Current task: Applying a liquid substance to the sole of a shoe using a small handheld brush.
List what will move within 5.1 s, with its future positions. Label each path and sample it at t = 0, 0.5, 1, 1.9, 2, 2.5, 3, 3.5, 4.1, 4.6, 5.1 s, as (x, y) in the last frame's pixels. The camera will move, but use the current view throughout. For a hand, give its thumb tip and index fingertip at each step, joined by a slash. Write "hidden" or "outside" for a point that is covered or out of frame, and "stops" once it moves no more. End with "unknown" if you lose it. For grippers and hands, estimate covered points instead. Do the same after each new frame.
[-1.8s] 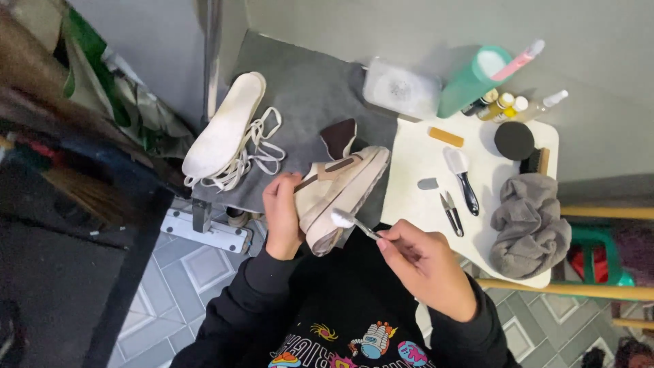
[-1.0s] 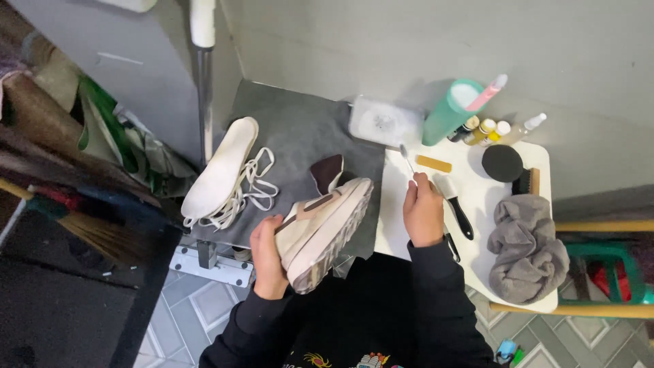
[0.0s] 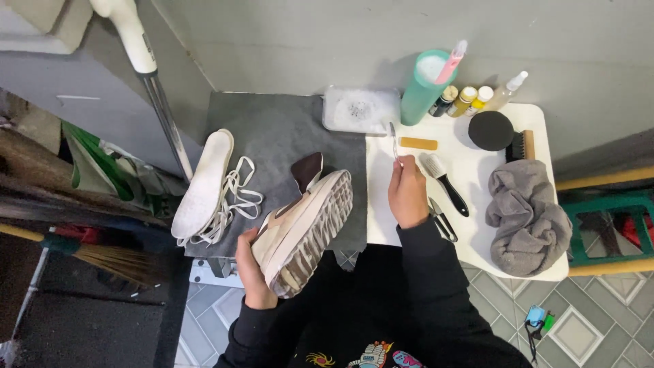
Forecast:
beige and brown sneaker: (304, 231) (301, 237) (301, 233) (299, 232) (300, 231) (295, 235) (296, 237) (288, 234) (298, 237) stops
white toothbrush: (395, 149) (384, 175) (421, 196) (550, 216) (550, 218) (536, 219) (539, 219) (567, 216) stops
grey towel: (527, 217) (527, 217) (527, 217) (521, 215) (521, 215) (513, 219) stops
left hand: (254, 230)/(262, 233) (260, 231)/(272, 228) (253, 237)/(262, 235) (253, 236)/(264, 225) (255, 236)/(263, 228) (247, 239)/(265, 226) (247, 237)/(266, 225) (243, 243)/(246, 235) (250, 237)/(269, 225) (247, 233)/(263, 228) (246, 237)/(262, 227)
right hand: (398, 165)/(398, 164) (392, 189)/(387, 189) (422, 205)/(428, 198) (548, 227)/(559, 221) (554, 228)/(553, 220) (533, 227)/(525, 223) (532, 225)/(548, 215) (554, 220)/(561, 218) (563, 212)/(548, 220) (549, 217)/(545, 232) (553, 217)/(548, 232)

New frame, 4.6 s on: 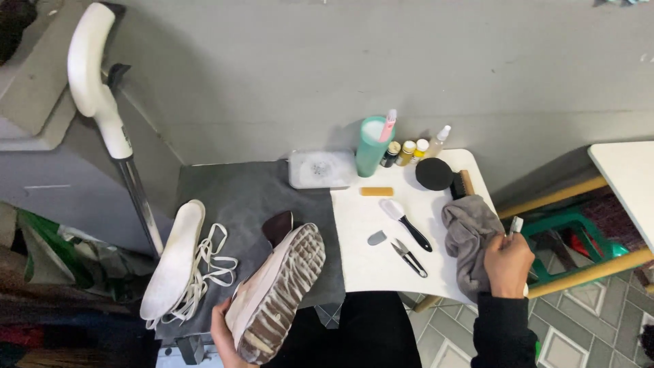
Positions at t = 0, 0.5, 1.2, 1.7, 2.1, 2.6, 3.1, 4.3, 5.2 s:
white toothbrush: (513, 232) (516, 234) (517, 244) (514, 233) (536, 240) (595, 272) (401, 359) (391, 321) (334, 247)
grey towel: (472, 241) (475, 243) (478, 246) (474, 245) (490, 257) stops
right hand: (502, 237)/(503, 252) (506, 237)/(506, 251) (503, 252)/(506, 244) (507, 239)/(508, 252) (531, 241)/(521, 238) (586, 259)/(569, 243) (401, 339)/(393, 322) (384, 347)/(377, 333) (344, 259)/(338, 246)

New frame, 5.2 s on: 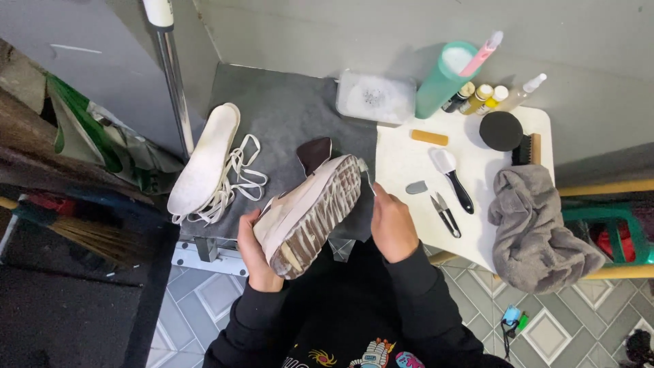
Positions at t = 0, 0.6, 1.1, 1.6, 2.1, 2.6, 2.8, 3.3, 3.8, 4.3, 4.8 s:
beige and brown sneaker: (308, 214) (308, 214) (314, 211) (312, 206) (316, 205) (326, 216) (326, 219) (326, 217) (327, 219) stops
white toothbrush: (371, 184) (350, 190) (367, 182) (375, 189) (380, 193) (372, 197) (375, 192) (369, 219) (377, 207) (370, 228) (384, 226)
left hand: (269, 200)/(279, 200) (266, 199)/(277, 199) (270, 200)/(282, 199) (265, 199)/(273, 199) (275, 190)/(287, 192) (277, 219)/(278, 234) (278, 219)/(281, 234) (279, 219)/(277, 240) (279, 218)/(282, 235) stops
right hand: (379, 199)/(375, 185) (363, 217)/(354, 195) (371, 201)/(363, 186) (383, 206)/(374, 196) (388, 215)/(382, 203) (376, 217)/(369, 207) (382, 216)/(371, 204) (372, 241)/(367, 233) (384, 233)/(375, 222) (374, 249)/(365, 248) (390, 249)/(382, 243)

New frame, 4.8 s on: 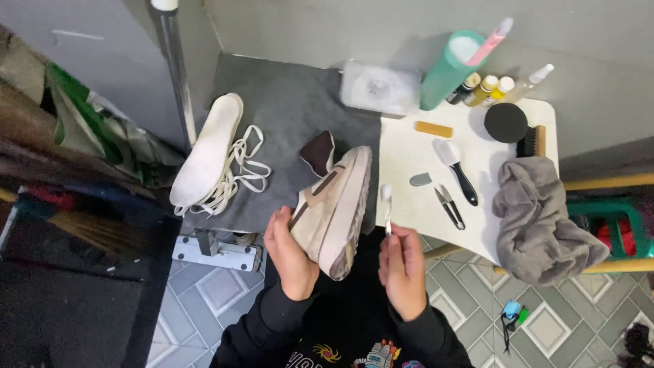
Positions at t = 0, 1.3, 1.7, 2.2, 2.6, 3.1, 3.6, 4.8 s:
beige and brown sneaker: (333, 211) (332, 204) (335, 209) (335, 208) (333, 210) (334, 209) (333, 210) (319, 212)
white toothbrush: (387, 216) (369, 243) (375, 228) (374, 228) (390, 209) (376, 213) (380, 216) (368, 185)
left hand: (286, 210)/(289, 227) (277, 208)/(289, 213) (285, 213)/(299, 224) (284, 211)/(296, 226) (283, 210)/(290, 225) (284, 213)/(294, 226) (281, 212)/(292, 227) (268, 211)/(283, 209)
right hand: (393, 238)/(385, 232) (375, 265)/(364, 264) (383, 257)/(374, 261) (380, 249)/(371, 257) (396, 231)/(386, 231) (380, 239)/(371, 237) (386, 234)/(380, 238) (369, 208)/(367, 205)

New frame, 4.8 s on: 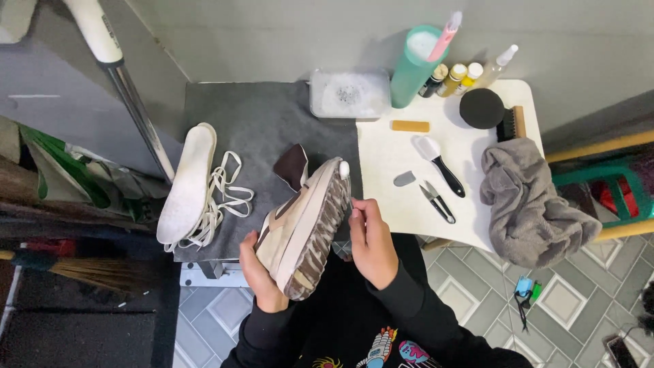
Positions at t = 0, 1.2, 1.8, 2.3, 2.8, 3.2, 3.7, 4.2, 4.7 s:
white toothbrush: (349, 193) (381, 180) (376, 195) (383, 186) (380, 193) (388, 125) (373, 126) (380, 134) (371, 132)
left hand: (254, 233)/(269, 229) (252, 230)/(250, 239) (255, 229)/(247, 245) (258, 226)/(248, 242) (261, 222)/(253, 238) (258, 226)/(254, 242) (253, 223)/(253, 235) stops
right hand: (353, 216)/(351, 213) (395, 193)/(386, 191) (397, 212)/(387, 214) (399, 201)/(389, 198) (401, 212)/(396, 214) (395, 140)/(395, 131) (379, 143)/(379, 133) (384, 149)/(383, 140) (377, 148)/(377, 137)

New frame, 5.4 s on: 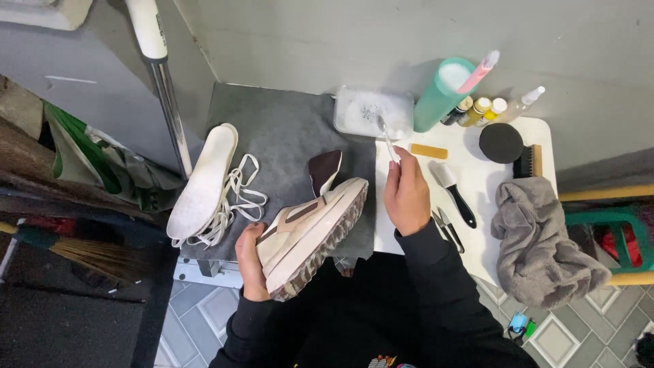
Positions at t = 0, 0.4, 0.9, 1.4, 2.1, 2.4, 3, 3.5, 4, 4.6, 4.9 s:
beige and brown sneaker: (312, 236) (311, 236) (311, 234) (305, 211) (308, 200) (309, 201) (306, 198) stops
white toothbrush: (389, 144) (394, 146) (391, 127) (386, 173) (365, 225) (367, 192) (361, 226) (345, 206) (354, 203) (346, 216) (341, 197)
left hand: (263, 227)/(263, 236) (261, 225)/(263, 234) (256, 218)/(258, 216) (252, 197)/(263, 205) (255, 178)/(265, 187) (258, 183)/(267, 191) (254, 182)/(260, 190) stops
right hand: (395, 163)/(396, 148) (393, 160)/(394, 146) (401, 140)/(395, 129) (398, 186)/(387, 173) (374, 240)/(368, 242) (377, 210)/(370, 206) (375, 243)/(368, 242) (358, 219)/(353, 221) (367, 212)/(360, 204) (354, 222)/(355, 226) (354, 200)/(352, 203)

